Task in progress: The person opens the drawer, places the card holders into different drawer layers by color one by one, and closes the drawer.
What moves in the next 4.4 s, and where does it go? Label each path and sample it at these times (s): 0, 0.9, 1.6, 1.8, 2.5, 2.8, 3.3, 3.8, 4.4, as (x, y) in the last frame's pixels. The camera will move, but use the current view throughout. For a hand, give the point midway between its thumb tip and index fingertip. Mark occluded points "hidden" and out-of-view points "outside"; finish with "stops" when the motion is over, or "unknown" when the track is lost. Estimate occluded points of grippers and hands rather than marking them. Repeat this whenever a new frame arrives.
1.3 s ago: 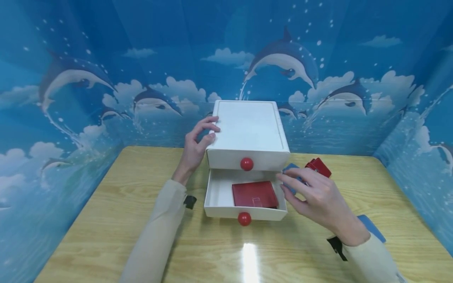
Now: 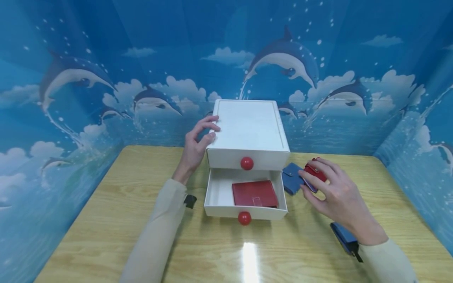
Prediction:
right hand: (301, 182) (304, 181) (306, 181) (307, 182) (305, 180) (305, 180) (312, 177) (323, 173) (325, 174)

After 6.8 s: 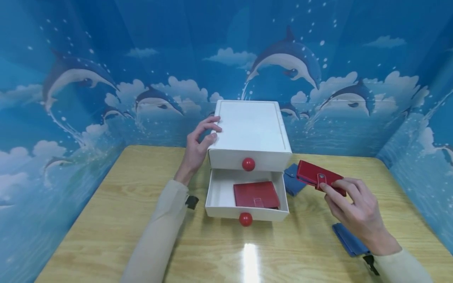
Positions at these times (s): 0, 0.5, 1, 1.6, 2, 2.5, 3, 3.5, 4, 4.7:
red card holder with snap strap: (321, 178) (319, 184) (313, 189) (300, 191) (292, 190) (283, 190) (272, 189) (265, 185) (255, 185) (251, 190)
right hand: (325, 193) (325, 200) (318, 207) (307, 211) (299, 209) (289, 209) (278, 206) (271, 199) (263, 194) (263, 196)

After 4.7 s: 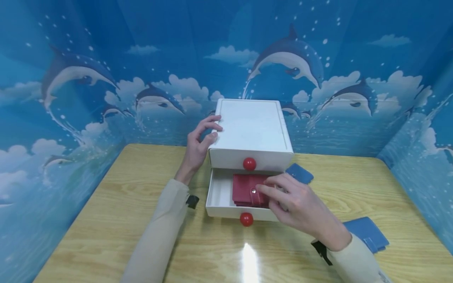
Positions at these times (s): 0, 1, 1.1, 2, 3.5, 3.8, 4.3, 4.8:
right hand: (264, 196) (254, 224) (252, 226) (249, 219) (249, 216) (249, 215) (249, 213) (248, 211)

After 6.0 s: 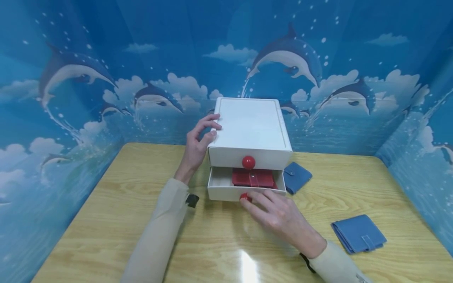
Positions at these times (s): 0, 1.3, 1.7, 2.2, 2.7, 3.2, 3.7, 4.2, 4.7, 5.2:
white drawer with red knob: (247, 186) (247, 183) (247, 182) (247, 179) stops
right hand: (246, 204) (243, 198) (244, 197) (244, 194) (244, 190) (245, 187) (244, 186) (245, 195) (240, 205) (236, 207)

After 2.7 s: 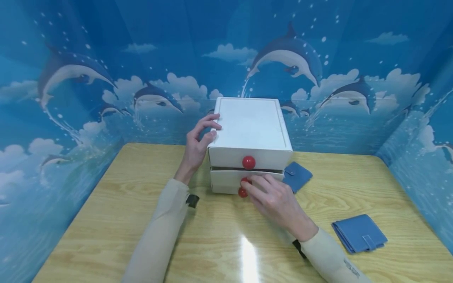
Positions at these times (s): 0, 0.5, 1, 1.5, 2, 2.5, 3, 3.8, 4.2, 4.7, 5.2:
white drawer with red knob: (243, 189) (243, 189) (243, 189) (243, 189) (243, 189) (244, 188) (244, 191) (245, 193) (245, 196) stops
right hand: (245, 190) (245, 187) (244, 186) (245, 195) (241, 205) (236, 207) (236, 210) (243, 208) (244, 212) (244, 217) (243, 219)

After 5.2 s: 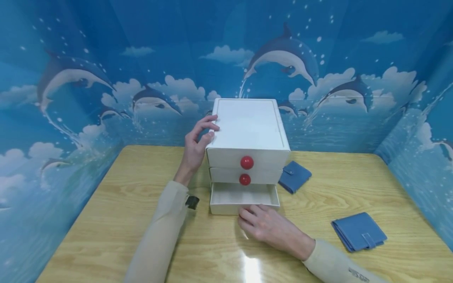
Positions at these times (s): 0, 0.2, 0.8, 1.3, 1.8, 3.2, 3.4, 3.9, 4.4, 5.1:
blue card holder with strap: (359, 232) (359, 232) (359, 232) (359, 232) (359, 232) (348, 224) (341, 210) (338, 206) (334, 196) (324, 194)
right hand: (242, 219) (242, 220) (252, 220) (268, 215) (290, 207) (331, 208) (319, 206) (318, 208) (322, 204) (321, 194)

